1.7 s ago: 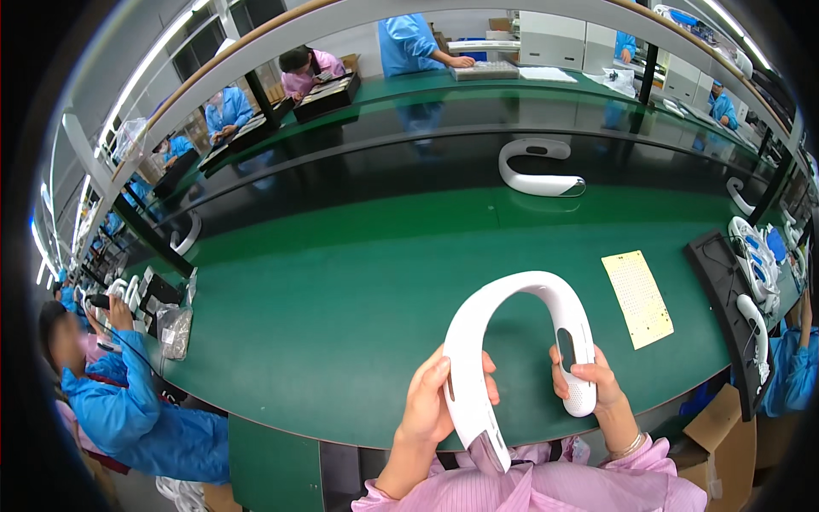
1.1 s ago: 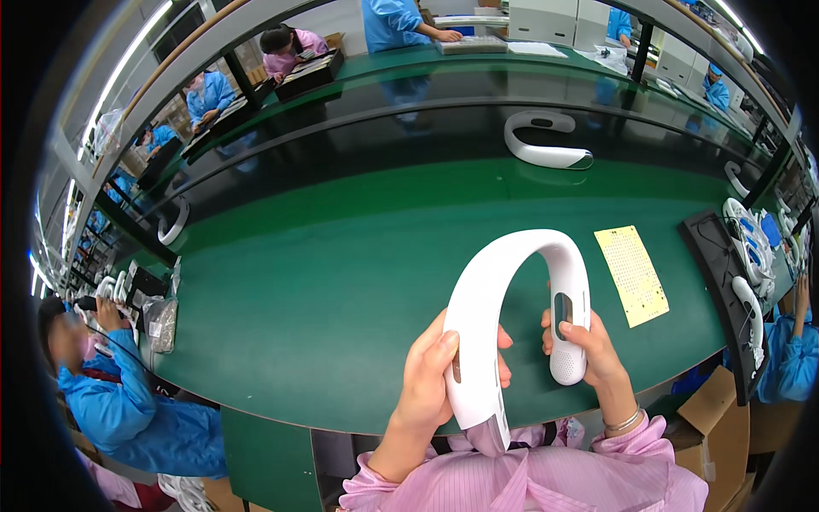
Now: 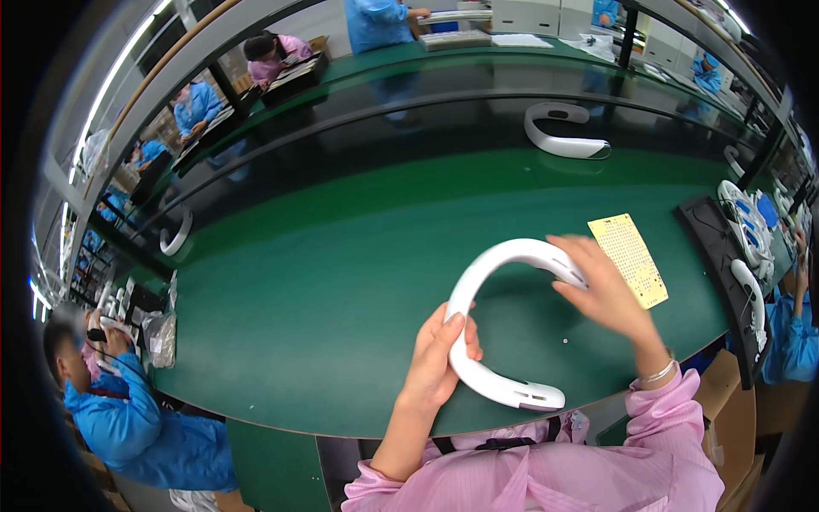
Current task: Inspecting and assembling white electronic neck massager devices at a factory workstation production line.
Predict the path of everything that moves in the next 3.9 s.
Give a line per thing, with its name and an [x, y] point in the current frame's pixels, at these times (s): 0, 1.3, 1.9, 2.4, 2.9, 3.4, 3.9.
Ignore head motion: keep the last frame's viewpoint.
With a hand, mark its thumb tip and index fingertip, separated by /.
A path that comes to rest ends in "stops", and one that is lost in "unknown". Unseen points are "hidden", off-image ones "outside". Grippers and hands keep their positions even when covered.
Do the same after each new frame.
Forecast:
white U-shaped neck massager: [463, 294] [426, 278] [428, 277] [464, 267] [499, 256] [531, 247] [516, 242]
left hand: [455, 314]/[476, 302] [426, 309]/[407, 290] [489, 374]/[480, 347] [475, 360]/[472, 332] [482, 361]/[471, 337] [485, 361]/[471, 340] [441, 333]/[422, 302]
right hand: [560, 291]/[554, 246] [519, 371]/[513, 343] [504, 371]/[513, 347] [479, 363]/[491, 342] [473, 359]/[485, 343] [479, 365]/[482, 345] [490, 362]/[490, 337]

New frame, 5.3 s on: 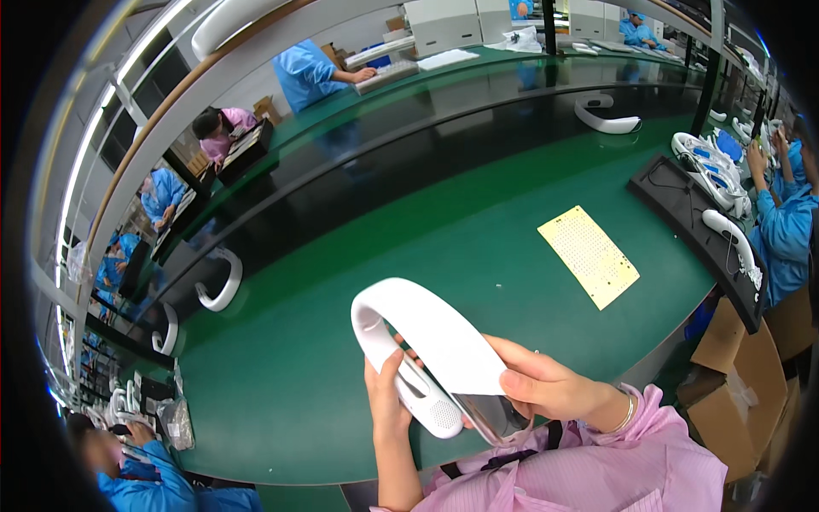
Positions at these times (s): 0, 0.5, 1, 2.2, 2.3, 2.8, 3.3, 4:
white U-shaped neck massager: [384, 294] [457, 286] [460, 349] [386, 341] [361, 253] [380, 167] stops
white U-shaped neck massager: [232, 287] [232, 287] [232, 287] [232, 287] [232, 287] [271, 257] [279, 245] [316, 323]
left hand: [398, 355]/[386, 333] [409, 363]/[411, 340] [423, 413]/[402, 362] [365, 366]/[382, 346] [384, 368]/[394, 349] [288, 284]/[276, 269] [280, 256]/[282, 255] [355, 368]/[392, 337]
right hand: [499, 376]/[465, 341] [497, 346]/[485, 292] [522, 344]/[519, 296] [455, 257]/[453, 241] [445, 204]/[443, 208] [415, 286]/[412, 257] [418, 272]/[415, 247] [481, 336]/[479, 314]

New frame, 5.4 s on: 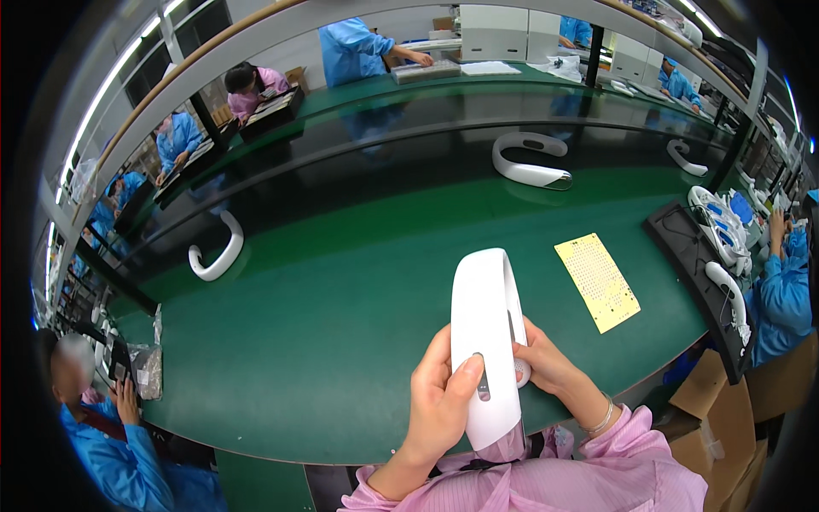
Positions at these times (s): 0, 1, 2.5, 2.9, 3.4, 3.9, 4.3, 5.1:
white U-shaped neck massager: [484, 262] [409, 272] [456, 408] [443, 414] [413, 375] [343, 316] [360, 301] [470, 168]
left hand: [474, 354]/[475, 321] [399, 330]/[395, 317] [356, 344]/[403, 330] [345, 340]/[391, 330] [338, 340]/[365, 322] [363, 348]/[349, 323] [366, 334]/[358, 314] [393, 297]/[393, 287]
right hand: [499, 341]/[494, 318] [523, 374]/[501, 318] [511, 290]/[495, 300] [483, 301]/[478, 308] [453, 295]/[461, 289] [449, 348]/[427, 355] [447, 399]/[438, 370] [404, 227]/[384, 201]

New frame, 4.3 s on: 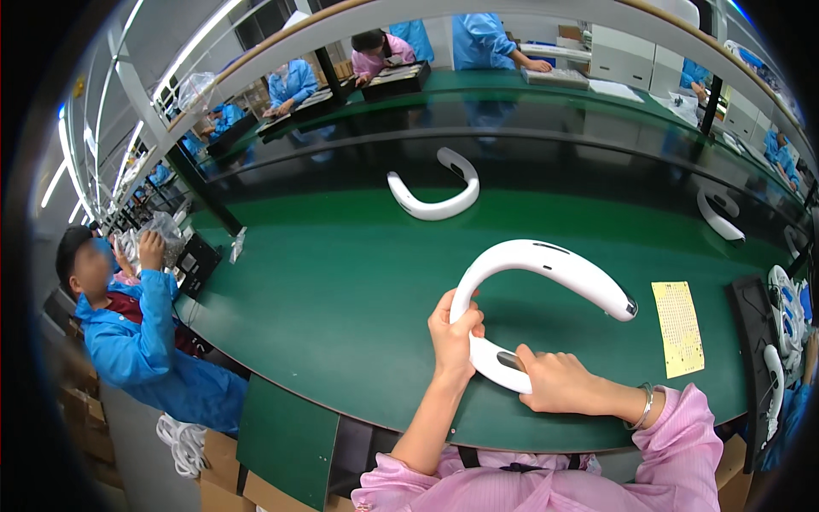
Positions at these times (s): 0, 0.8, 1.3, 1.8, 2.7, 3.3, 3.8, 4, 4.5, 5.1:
white U-shaped neck massager: [468, 282] [592, 187] stops
white U-shaped neck massager: [448, 209] [448, 209] [473, 233] [633, 254] [579, 242] [573, 241] [574, 241] [588, 238] [556, 234] [629, 275]
left hand: [480, 314]/[476, 293] [506, 287]/[507, 278] [460, 278]/[444, 235] [540, 317]/[518, 286] [513, 310]/[542, 306] [524, 317]/[547, 315] [524, 321]/[545, 318] [506, 312]/[533, 308] [492, 282]/[494, 276] [534, 324]/[537, 310]
right hand: [528, 396]/[529, 366] [525, 225]/[515, 195] [498, 249]/[494, 230] [603, 317]/[603, 285] [589, 326]/[575, 330] [585, 327]/[568, 334] [584, 329]/[568, 334] [588, 323]/[575, 329] [611, 342]/[591, 304] [602, 327]/[610, 275]

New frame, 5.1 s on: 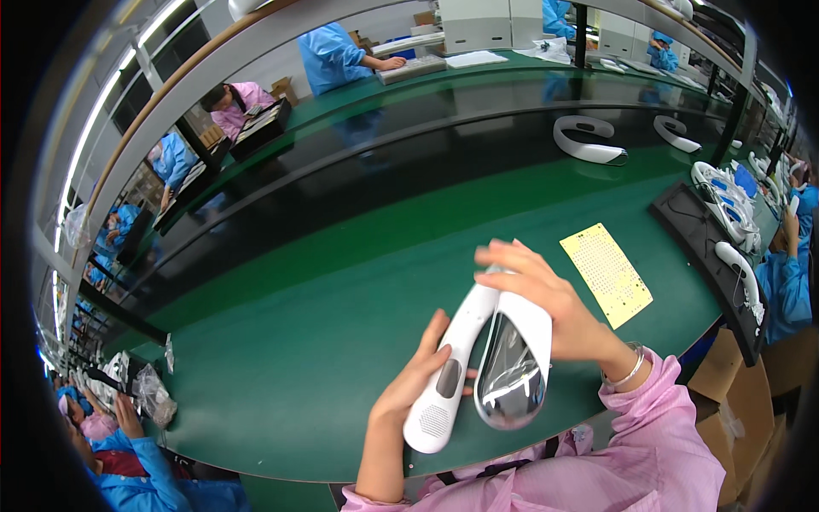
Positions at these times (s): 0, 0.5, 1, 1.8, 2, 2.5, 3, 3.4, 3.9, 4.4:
white U-shaped neck massager: [496, 278] [497, 315] [482, 366] [392, 194] stops
left hand: [441, 339]/[445, 319] [436, 365]/[420, 325] [373, 317]/[424, 316] [419, 321]/[427, 312] [419, 321]/[426, 315] [420, 285]/[418, 283] [407, 275]/[410, 272] [400, 276]/[405, 270] [409, 283]/[402, 267] [426, 292]/[426, 283]
right hand: [506, 324]/[489, 272] [536, 311]/[523, 271] [539, 264]/[508, 293] [429, 294]/[421, 274] [421, 331]/[406, 298] [424, 307]/[412, 285] [424, 305]/[410, 285] [419, 310]/[404, 279] [412, 313]/[393, 285] [420, 304]/[419, 304]

